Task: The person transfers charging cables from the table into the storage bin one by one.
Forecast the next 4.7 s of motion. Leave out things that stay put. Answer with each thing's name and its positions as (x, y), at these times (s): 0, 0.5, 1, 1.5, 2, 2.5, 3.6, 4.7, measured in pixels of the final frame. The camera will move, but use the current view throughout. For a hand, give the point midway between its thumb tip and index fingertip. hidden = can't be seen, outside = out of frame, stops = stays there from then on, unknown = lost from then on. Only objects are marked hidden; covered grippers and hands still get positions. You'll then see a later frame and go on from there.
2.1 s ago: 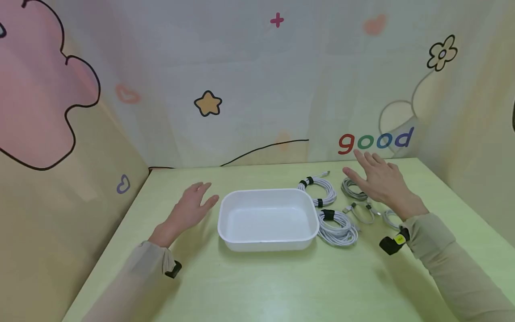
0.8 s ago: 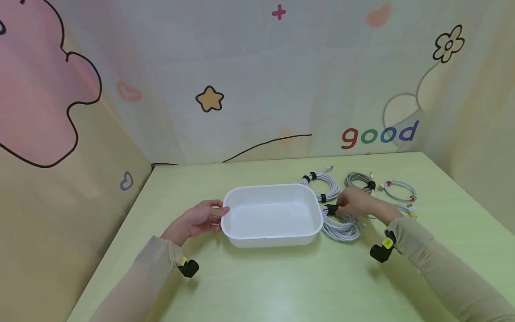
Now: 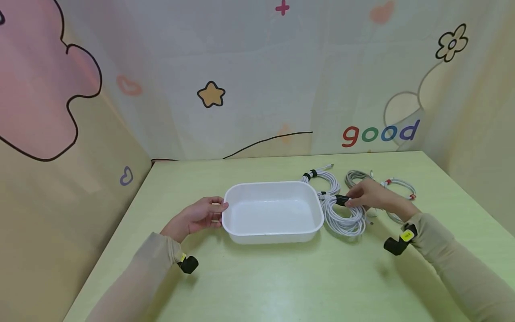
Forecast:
thick white cable coil with one black strap: (344, 216) (346, 197) (323, 194) (298, 195) (274, 203) (257, 209) (251, 218) (251, 218)
right hand: (341, 199) (344, 185) (323, 182) (300, 182) (278, 188) (263, 194) (308, 162) (335, 186)

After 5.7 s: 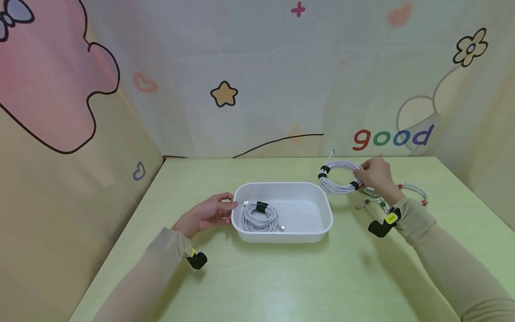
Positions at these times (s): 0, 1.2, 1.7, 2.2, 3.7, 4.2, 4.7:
white cable coil with several black straps: (340, 177) (322, 179) (309, 193) (301, 202) (300, 214) stops
right hand: (351, 173) (333, 170) (321, 180) (311, 187) (368, 195) (368, 197) (365, 194)

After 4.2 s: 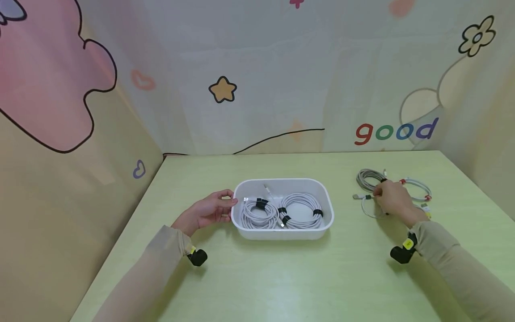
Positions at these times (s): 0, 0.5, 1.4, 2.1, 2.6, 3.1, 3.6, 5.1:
short thin white cable: (371, 206) (367, 202) (343, 184) (317, 189) (306, 197) (300, 211) stops
right hand: (370, 193) (366, 190) (341, 175) (319, 177) (310, 183) (308, 184) (354, 173) (373, 183)

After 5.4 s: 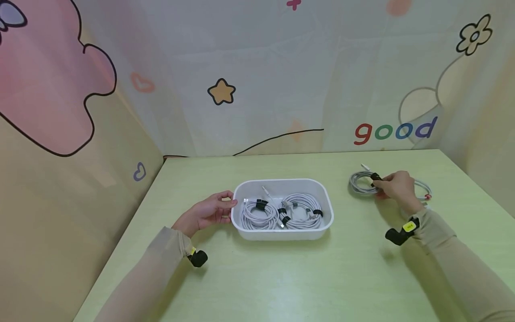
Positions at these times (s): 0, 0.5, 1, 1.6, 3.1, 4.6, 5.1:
gray braided cable coil: (365, 182) (358, 179) (346, 175) (322, 181) (299, 208) stops
small white cable coil with yellow tie: (419, 211) (419, 211) (419, 211) (419, 211) (419, 211) hidden (400, 200)
right hand: (371, 182) (365, 178) (354, 174) (333, 178) (354, 173) unknown

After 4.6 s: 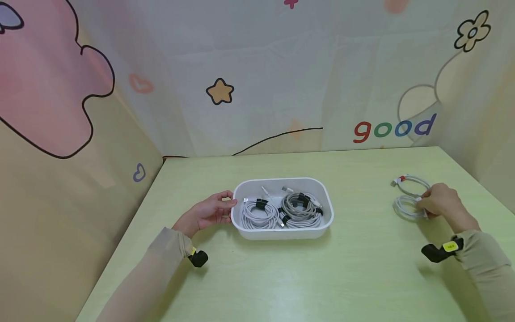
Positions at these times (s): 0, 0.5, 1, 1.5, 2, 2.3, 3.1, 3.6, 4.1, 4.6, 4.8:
small white cable coil with yellow tie: hidden (400, 198) (385, 191) (367, 187) (345, 186) (328, 189) (304, 205) stops

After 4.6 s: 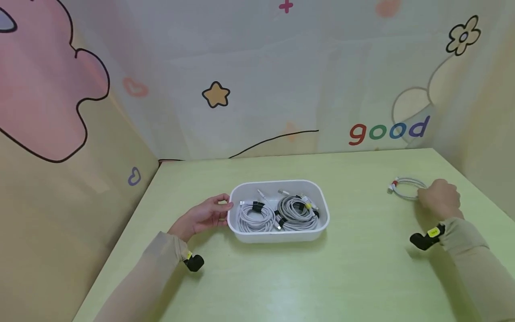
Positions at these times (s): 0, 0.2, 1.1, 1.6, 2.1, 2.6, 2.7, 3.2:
white cable loop with red ties: (409, 188) (408, 191) (380, 184) (363, 179) (348, 176) (325, 175) (320, 174) hidden
right hand: (418, 195) (416, 193) (386, 182) (371, 177) (357, 174) (335, 171) (332, 172) unknown

